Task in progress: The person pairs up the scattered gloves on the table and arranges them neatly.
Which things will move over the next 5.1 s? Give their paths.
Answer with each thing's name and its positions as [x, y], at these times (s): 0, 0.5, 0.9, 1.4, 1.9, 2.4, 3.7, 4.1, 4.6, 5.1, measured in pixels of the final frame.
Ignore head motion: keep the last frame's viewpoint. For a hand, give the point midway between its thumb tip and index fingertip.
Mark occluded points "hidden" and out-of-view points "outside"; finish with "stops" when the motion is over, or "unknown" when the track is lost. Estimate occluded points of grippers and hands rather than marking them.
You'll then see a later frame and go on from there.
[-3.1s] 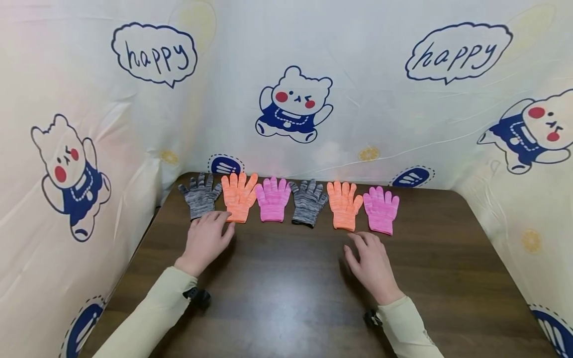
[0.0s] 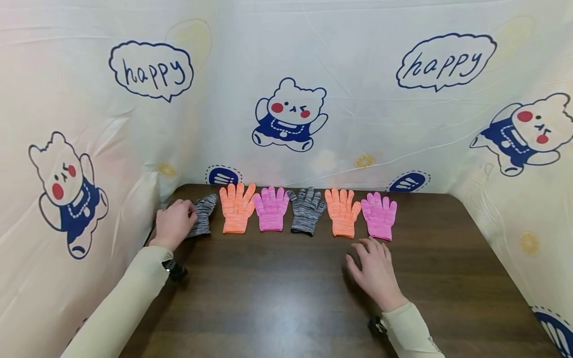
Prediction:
gray striped knit glove: [200, 215] [214, 217] [236, 225] [261, 244] [279, 265] [283, 276] stops
left hand: [184, 214] [198, 215] [221, 222] [247, 241] [265, 264] [269, 279] [278, 297] stops
right hand: [342, 254] [342, 256] [343, 257] [344, 259] [344, 261] [344, 261] [338, 253] [324, 234] [308, 219] [301, 212]

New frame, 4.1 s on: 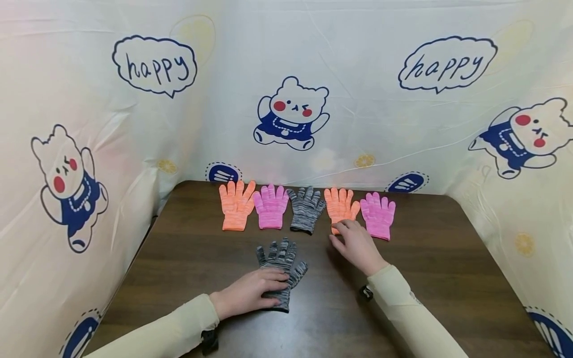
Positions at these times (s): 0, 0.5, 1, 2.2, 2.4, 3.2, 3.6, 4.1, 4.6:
gray striped knit glove: [306, 210] [306, 210] [303, 210] [302, 211] [304, 213] [310, 226] [316, 235] [327, 252] [332, 274]
right hand: [323, 233] [308, 217] [301, 211] [297, 211] [298, 211] [304, 220] [309, 232] [321, 249] [326, 271]

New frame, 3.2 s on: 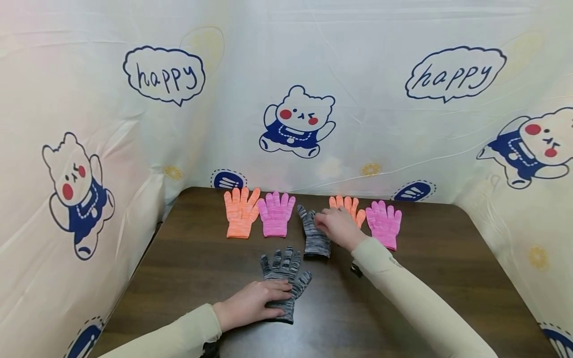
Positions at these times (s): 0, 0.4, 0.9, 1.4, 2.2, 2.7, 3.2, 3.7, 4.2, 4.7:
gray striped knit glove: [315, 234] [321, 243] [333, 261] [337, 284] [339, 290] stops
right hand: [309, 228] [314, 240] [327, 258] [331, 280] [331, 291] [332, 293] [332, 289] [339, 272] [338, 261] [337, 261]

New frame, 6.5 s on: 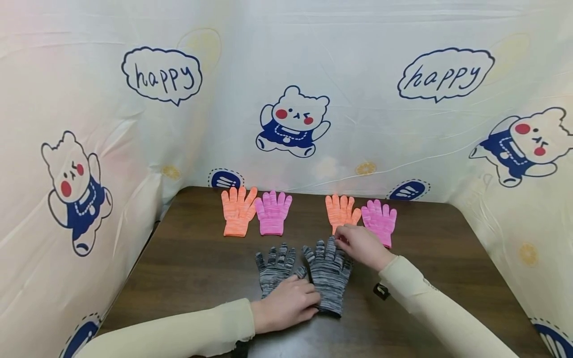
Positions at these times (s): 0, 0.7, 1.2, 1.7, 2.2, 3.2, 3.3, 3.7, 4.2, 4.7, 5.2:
gray striped knit glove: [329, 278] [308, 277] [291, 277] [283, 279] stops
left hand: [310, 311] [288, 311] [273, 312] [263, 312] [259, 313] [265, 308] [267, 306] [272, 307] [271, 312] [266, 310] [267, 311]
right hand: [327, 243] [306, 242] [289, 241] [281, 242] [278, 245] [290, 254] [290, 259] [294, 263] stops

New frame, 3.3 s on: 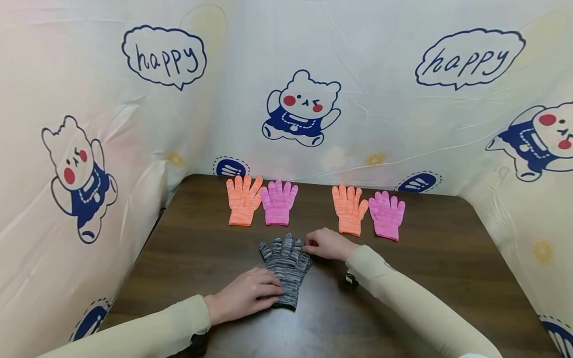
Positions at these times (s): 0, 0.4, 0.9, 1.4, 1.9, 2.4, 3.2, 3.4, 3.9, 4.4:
right hand: [296, 251] [300, 256] [299, 259] [297, 257] [297, 258] [295, 253] [290, 241] [290, 242] [293, 240] [299, 260]

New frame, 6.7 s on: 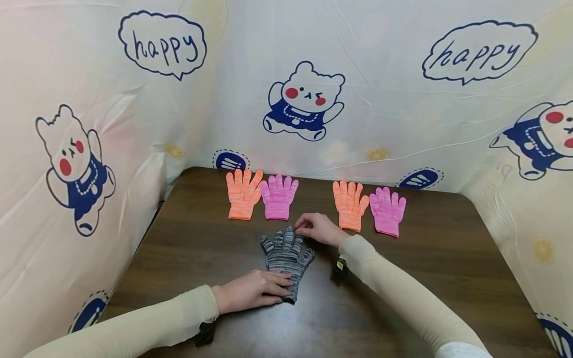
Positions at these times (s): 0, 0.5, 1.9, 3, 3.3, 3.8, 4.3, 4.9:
right hand: [288, 231] [289, 241] [302, 253] [290, 234] [288, 233] [280, 235] [278, 236] [267, 238]

